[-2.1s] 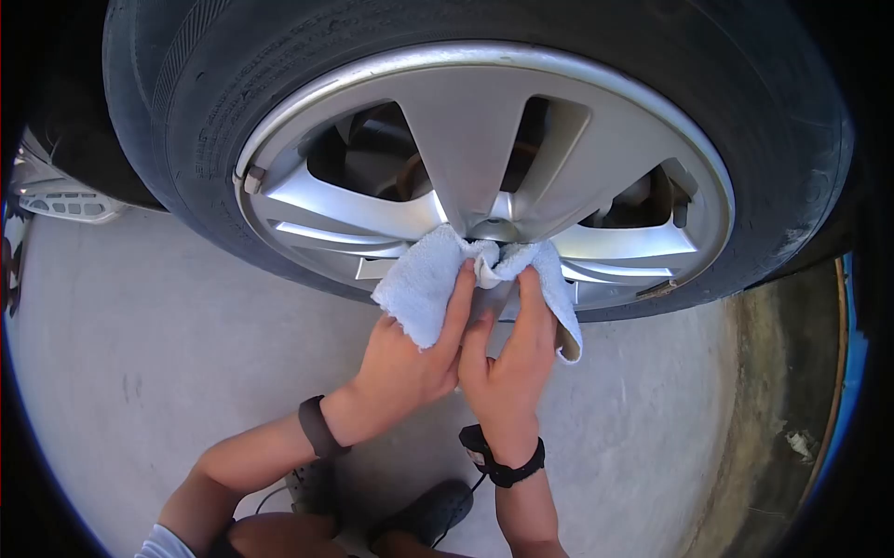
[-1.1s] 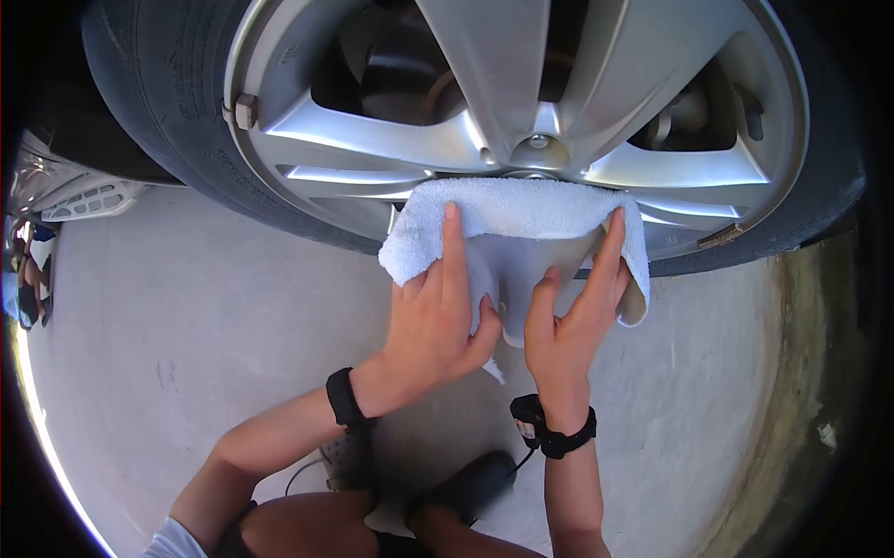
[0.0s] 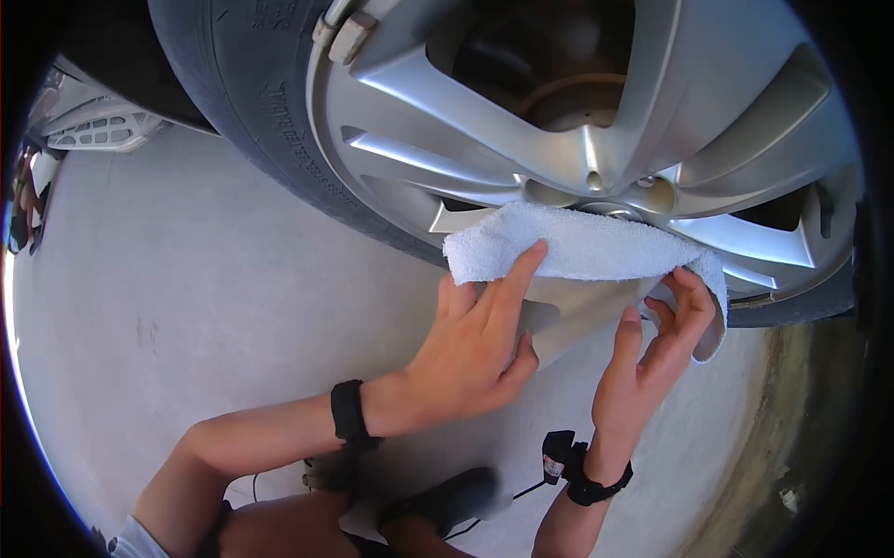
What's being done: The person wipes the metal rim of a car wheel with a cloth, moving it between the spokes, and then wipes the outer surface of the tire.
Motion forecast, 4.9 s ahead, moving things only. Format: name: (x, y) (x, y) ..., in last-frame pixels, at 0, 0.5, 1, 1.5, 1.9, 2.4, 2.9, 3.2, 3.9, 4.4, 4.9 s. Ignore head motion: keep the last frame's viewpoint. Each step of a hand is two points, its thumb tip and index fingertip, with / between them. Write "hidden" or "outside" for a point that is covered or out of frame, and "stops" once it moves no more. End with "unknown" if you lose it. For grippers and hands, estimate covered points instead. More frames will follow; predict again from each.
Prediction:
pale blue-white cleaning cloth: (584, 261) (535, 268) (547, 271) (566, 298) (586, 281) (553, 299) (572, 292) (583, 286) (536, 306) (517, 304) (535, 296)
left hand: (519, 340)/(529, 246) (495, 343)/(499, 252) (495, 325)/(538, 257) (504, 342)/(541, 285) (519, 338)/(547, 276) (489, 345)/(517, 288) (532, 345)/(564, 297) (548, 352)/(576, 288) (501, 356)/(528, 301) (479, 362)/(528, 340) (477, 337)/(499, 288)
right hand: (633, 317)/(678, 272) (542, 322)/(585, 271) (539, 336)/(575, 283) (569, 340)/(594, 298) (583, 321)/(595, 291) (563, 335)/(578, 301) (558, 327)/(572, 289) (563, 328)/(579, 287) (525, 354)/(529, 320) (525, 343)/(530, 295) (551, 363)/(558, 330)

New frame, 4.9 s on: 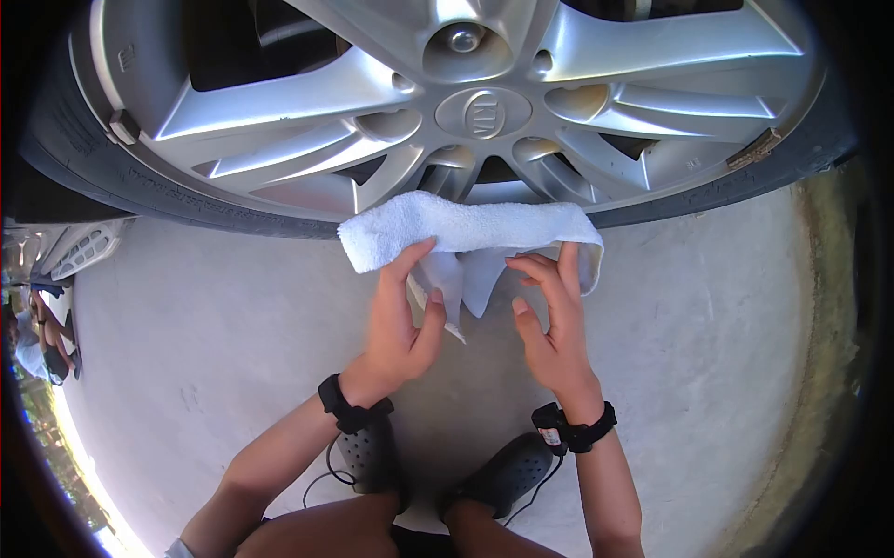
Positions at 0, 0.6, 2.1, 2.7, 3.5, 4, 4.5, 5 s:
pale blue-white cleaning cloth: (471, 236) (460, 208) (466, 208) (439, 176) (478, 176) (452, 186) (458, 231) (464, 249)
left hand: (426, 300)/(422, 242) (411, 266)/(422, 207) (401, 247)/(417, 222) (362, 260)/(365, 194) (437, 278)/(455, 217) (429, 279)/(413, 181) (434, 282)/(439, 224) (430, 288)/(439, 266)
right hand: (521, 306)/(512, 265) (512, 267)/(528, 208) (496, 266)/(481, 193) (545, 251)/(585, 172) (497, 225)/(505, 150) (533, 239)/(568, 146) (484, 267)/(492, 212) (482, 287)/(481, 249)

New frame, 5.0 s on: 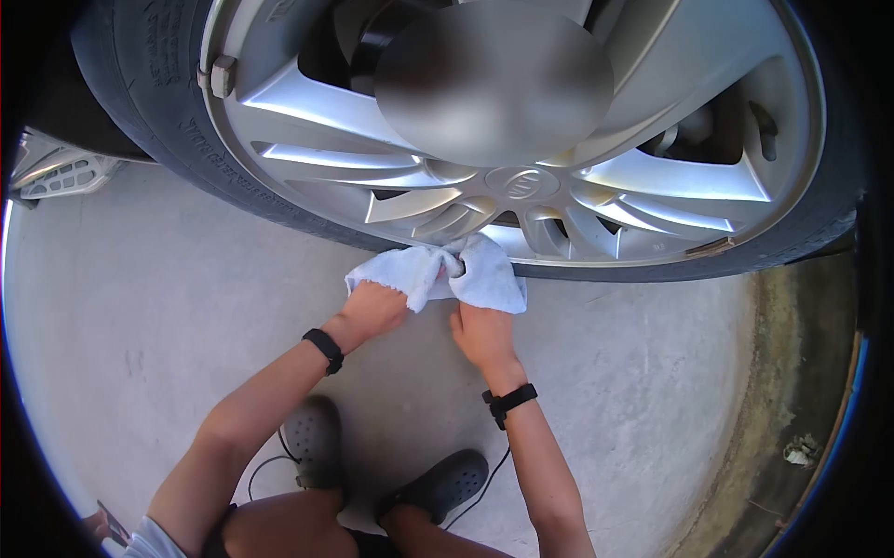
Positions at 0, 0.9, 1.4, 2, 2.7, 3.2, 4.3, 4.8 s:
pale blue-white cleaning cloth: (444, 273) (454, 264) (507, 259) (505, 250) (564, 236) (581, 235) (575, 236) (555, 246)
left hand: (405, 302)/(417, 284) (428, 308)/(462, 267) (455, 299)/(501, 264) (468, 286)/(492, 255) (562, 275)/(592, 245) (578, 272)/(615, 238) (574, 271)/(616, 249) (511, 280)/(565, 248)
right hand: (455, 310)/(462, 277) (475, 286)/(481, 263) (524, 286)/(568, 242) (530, 278)/(579, 245) (580, 255)/(603, 230) (589, 255)/(607, 225) (573, 262)/(604, 227) (575, 276)/(620, 235)

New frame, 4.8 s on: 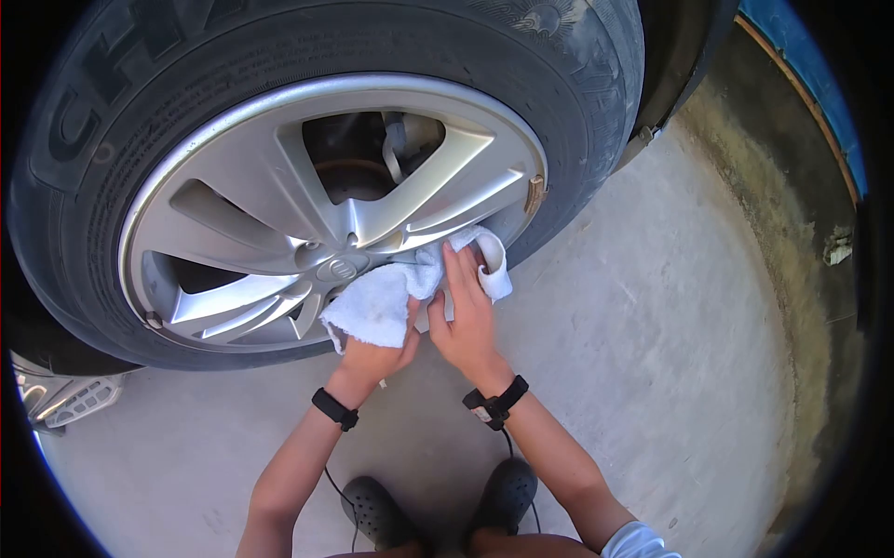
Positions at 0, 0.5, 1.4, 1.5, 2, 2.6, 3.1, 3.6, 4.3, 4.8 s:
pale blue-white cleaning cloth: (411, 285) (362, 232) (365, 276) (354, 274) (369, 269) (333, 290) (347, 322) (359, 315) (389, 292) (230, 335)
left hand: (407, 324)/(415, 283) (344, 275)/(283, 241) (365, 291)/(358, 269) (366, 291)/(354, 259) (379, 301)/(370, 268) (299, 284)/(269, 249) (278, 343)/(280, 316) (270, 373)/(261, 351) (336, 358)/(305, 310) (208, 372)/(152, 343)
right hand: (444, 295)/(450, 244) (411, 275)/(423, 199) (374, 304)/(358, 274) (375, 305)/(360, 271) (383, 307)/(375, 262) (392, 312)/(379, 265) (424, 324)/(429, 286) (453, 311)/(470, 256) (501, 330)/(488, 289) (331, 343)/(288, 311)

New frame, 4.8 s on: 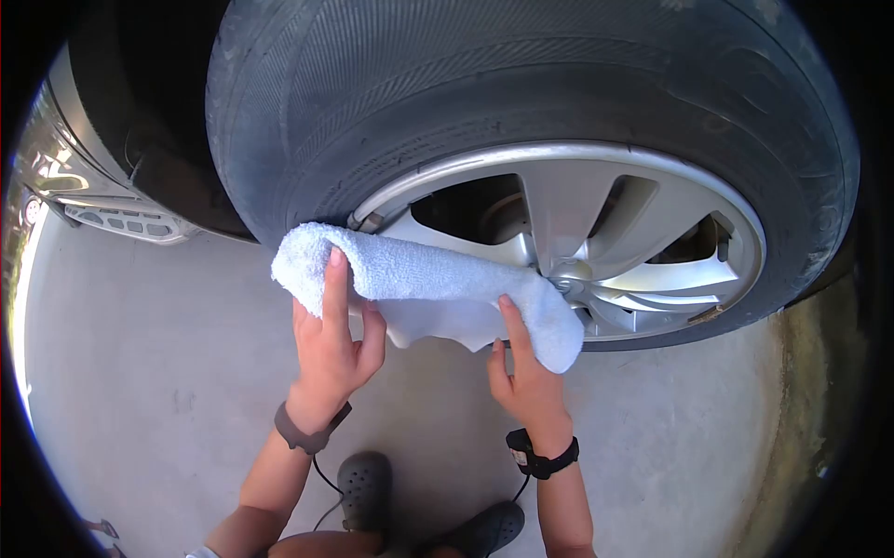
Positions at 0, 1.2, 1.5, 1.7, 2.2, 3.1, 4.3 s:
pale blue-white cleaning cloth: (427, 287) (445, 300) (510, 317) (575, 327) (500, 282) (525, 288) (512, 296)
left hand: (362, 305)/(337, 245) (429, 322)/(380, 261) (488, 335)/(462, 287) (540, 345)/(535, 298) (470, 351)/(441, 237) (500, 244)/(516, 206) (508, 235)/(501, 197)
right hand: (507, 344)/(505, 300) (508, 362)/(526, 309) (564, 383)/(586, 335) (621, 381)/(658, 339) (564, 359)/(614, 305) (525, 380)/(554, 319) (536, 395)/(580, 343)

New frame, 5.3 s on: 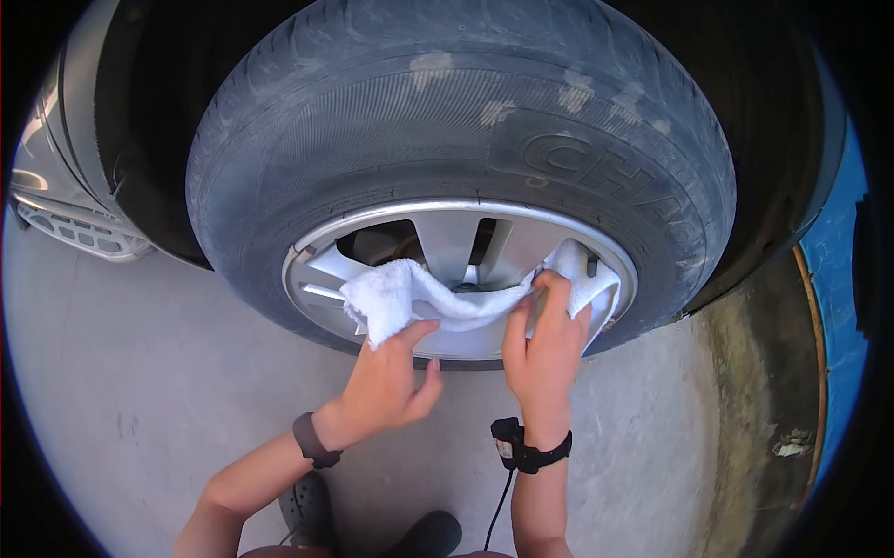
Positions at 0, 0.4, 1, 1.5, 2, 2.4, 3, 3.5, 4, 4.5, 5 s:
pale blue-white cleaning cloth: (472, 307) (462, 301) (463, 308) (467, 310) (457, 295) (452, 298) (444, 297) (459, 295) (463, 320) (458, 317) (462, 329)
left hand: (431, 366)/(431, 326) (427, 372)/(439, 332) (418, 363)/(435, 338) (431, 379)/(457, 347) (417, 323)/(417, 246) (434, 311)/(413, 288) (407, 274)/(385, 234) (447, 256)/(451, 221) (461, 256)/(463, 218) (458, 250)/(459, 216) (458, 259)/(462, 220)
right hand: (530, 307)/(543, 276) (530, 285)/(538, 253) (522, 271)/(539, 252) (481, 324)/(520, 285) (484, 296)/(516, 258) (493, 315)/(506, 344) (500, 307)/(521, 289) (503, 256)/(514, 229) (506, 261)/(510, 232) (505, 256)/(509, 230) (537, 253)/(520, 220)

